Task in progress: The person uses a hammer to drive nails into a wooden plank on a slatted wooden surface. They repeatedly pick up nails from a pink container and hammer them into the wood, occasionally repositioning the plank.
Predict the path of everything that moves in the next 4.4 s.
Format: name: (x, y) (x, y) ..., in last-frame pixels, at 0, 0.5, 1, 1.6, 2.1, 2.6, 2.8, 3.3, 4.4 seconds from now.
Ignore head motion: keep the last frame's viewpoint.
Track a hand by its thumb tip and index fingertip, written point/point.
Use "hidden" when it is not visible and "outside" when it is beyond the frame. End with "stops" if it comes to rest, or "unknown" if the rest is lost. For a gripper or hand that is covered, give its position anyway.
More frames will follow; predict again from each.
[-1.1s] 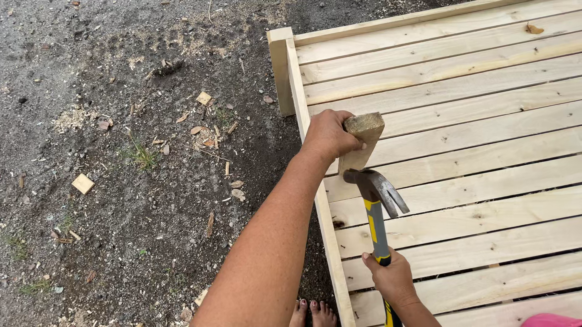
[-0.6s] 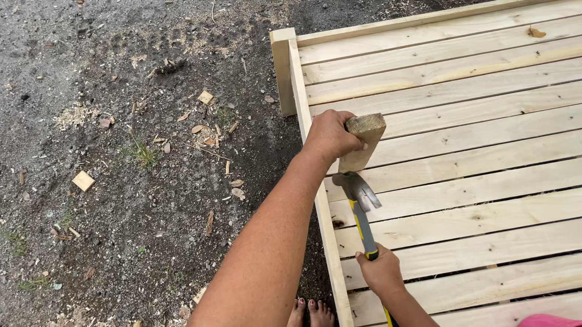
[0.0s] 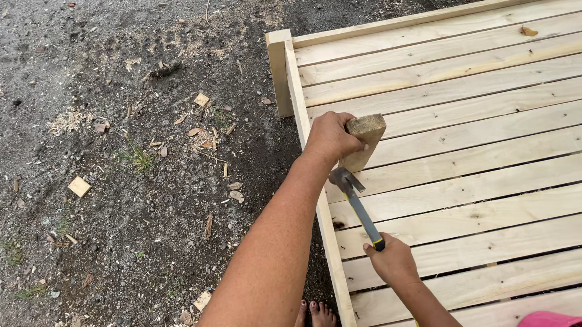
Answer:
claw hammer with gray and yellow handle: (364, 216) (368, 224) (355, 226) (370, 219) (359, 222) (388, 234) (402, 240) (401, 235) (424, 238)
short wooden block: (363, 143) (363, 143) (362, 144) (362, 142) (363, 141) (397, 148) (328, 156) (369, 161) (356, 174)
left hand: (365, 150)/(360, 127) (366, 150)/(359, 129) (366, 151)/(359, 130) (366, 149)/(359, 127) (366, 149)/(355, 125) (381, 156)/(389, 145) (311, 157)/(315, 143) (361, 169)/(363, 165) (336, 190)/(342, 167)
right hand: (365, 247)/(373, 244) (365, 253)/(373, 252) (363, 254)/(370, 252) (369, 252)/(377, 254) (361, 249)/(369, 242) (385, 270)/(394, 274) (397, 275)/(406, 279) (396, 266)/(408, 275) (415, 272)/(424, 279)

